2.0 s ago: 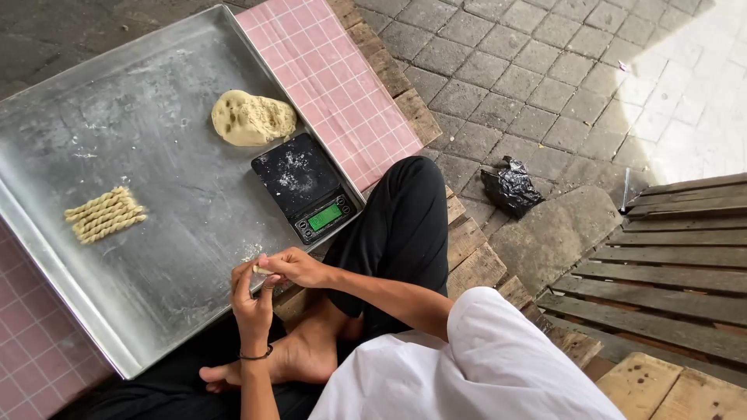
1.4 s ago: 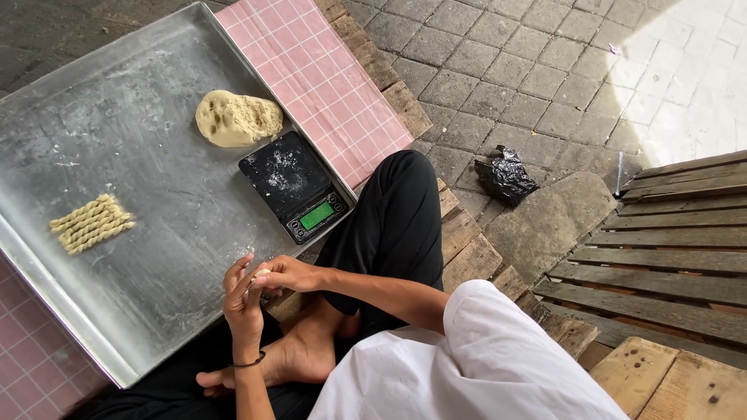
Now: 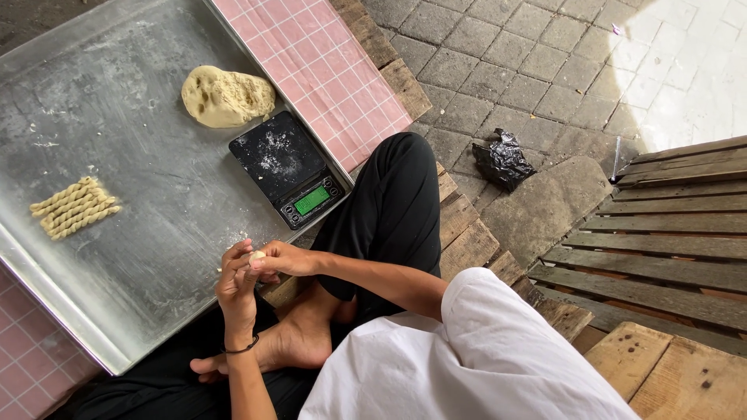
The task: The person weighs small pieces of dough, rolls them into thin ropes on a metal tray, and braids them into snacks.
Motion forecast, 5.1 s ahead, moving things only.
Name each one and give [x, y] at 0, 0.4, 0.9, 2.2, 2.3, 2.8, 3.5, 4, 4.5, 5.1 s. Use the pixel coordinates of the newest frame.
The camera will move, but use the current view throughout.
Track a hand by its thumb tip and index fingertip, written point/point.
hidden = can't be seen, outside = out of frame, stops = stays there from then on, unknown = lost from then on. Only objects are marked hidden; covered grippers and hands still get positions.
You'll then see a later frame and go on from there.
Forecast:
small piece of pale dough: [257, 258] [261, 250] [252, 262] [242, 265] [244, 264] [249, 258] [252, 263] [258, 259] [259, 263] [252, 260]
left hand: [256, 265]/[257, 257] [265, 266]/[256, 250] [253, 267]/[248, 249] [253, 264]/[246, 253] [257, 264]/[244, 245] [239, 260]/[251, 255] [248, 265]/[249, 253] [246, 266]/[256, 247] [266, 267]/[257, 251] [259, 265]/[241, 239]
right hand: [249, 266]/[267, 276] [246, 260]/[274, 274] [246, 249]/[272, 275] [245, 255]/[263, 271] [247, 253]/[264, 269] [247, 267]/[262, 269] [256, 255]/[262, 272] [249, 264]/[274, 276] [254, 250]/[277, 279] [250, 248]/[271, 267]

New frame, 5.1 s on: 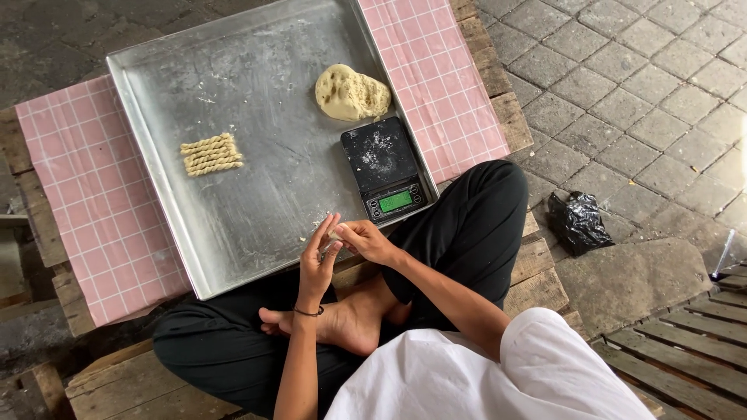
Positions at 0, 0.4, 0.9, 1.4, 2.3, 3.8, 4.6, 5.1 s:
left hand: [340, 241]/[332, 214] [332, 238]/[332, 239] [335, 236]/[327, 218] [344, 244]/[345, 230] [337, 242]/[347, 239] [333, 234]/[323, 216] [332, 232]/[323, 216] [326, 230]/[323, 222]
right hand: [336, 224]/[349, 246] [337, 225]/[343, 250] [339, 226]/[349, 246] [342, 230]/[359, 249] [341, 240]/[352, 253] [334, 224]/[331, 218] [338, 224]/[337, 222] [335, 229]/[335, 226]

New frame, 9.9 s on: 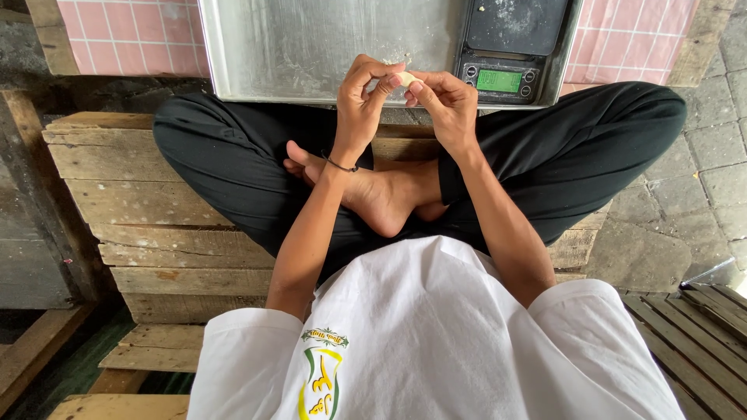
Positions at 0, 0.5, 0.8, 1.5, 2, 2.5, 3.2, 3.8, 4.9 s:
small piece of pale dough: [407, 79] [411, 70] [407, 80] [406, 75] [414, 71] [412, 71] [412, 77] [410, 76] [434, 105]
left hand: [398, 77]/[402, 69] [398, 77]/[406, 57] [393, 73]/[400, 72] [389, 70]/[395, 66] [400, 78]/[404, 64] [399, 75]/[401, 64] [406, 83]/[404, 70] [408, 82]/[411, 64] [428, 107]/[438, 92]
right hand: [414, 86]/[409, 76] [425, 76]/[422, 63] [421, 80]/[417, 74] [417, 84]/[417, 74] [431, 73]/[427, 67] [430, 73]/[430, 62] [425, 72]/[423, 70] [420, 77]/[422, 72] [486, 59]/[452, 35]

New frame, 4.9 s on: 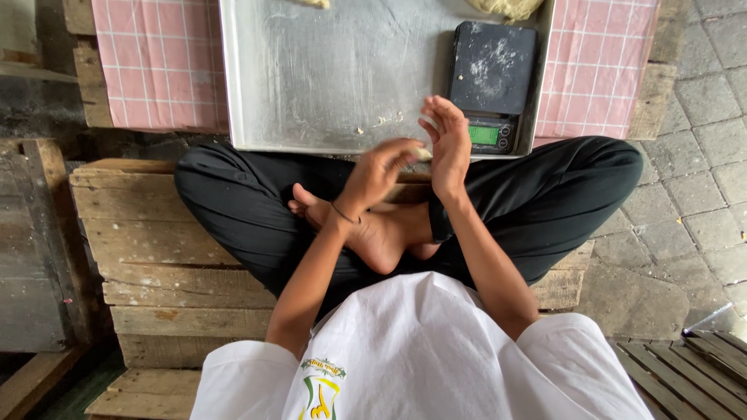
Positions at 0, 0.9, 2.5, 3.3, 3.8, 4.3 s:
small piece of pale dough: [423, 154] [458, 216] [448, 233] [453, 239] [465, 238] [478, 238]
left hand: [417, 155]/[426, 143] [459, 239]/[452, 130] [469, 238]/[465, 120] [446, 263]/[460, 160] [439, 199]/[460, 124] [464, 284]/[479, 164]
right hand: [465, 117]/[436, 98] [545, 163]/[493, 77] [427, 205]/[467, 108] [539, 142]/[492, 71] [524, 166]/[490, 100] [511, 154]/[495, 91]

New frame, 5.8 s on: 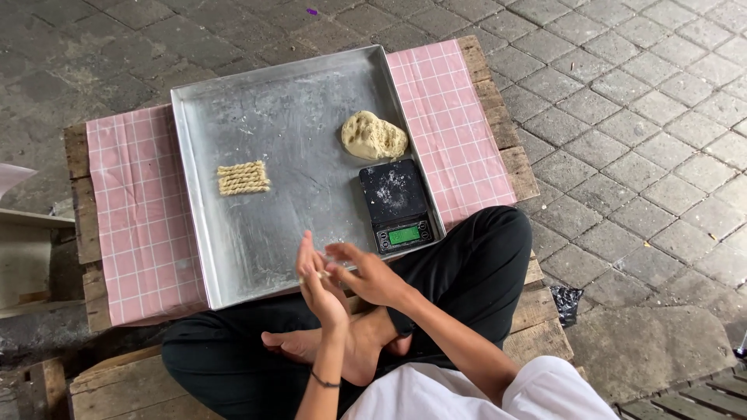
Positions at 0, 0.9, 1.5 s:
small piece of pale dough: [321, 274] [312, 219] [311, 222]
left hand: [305, 265]/[301, 240] [324, 256]/[317, 217] [323, 245]/[309, 222]
right hand: [328, 267]/[322, 250] [331, 244]/[319, 218] [321, 243]/[322, 216]

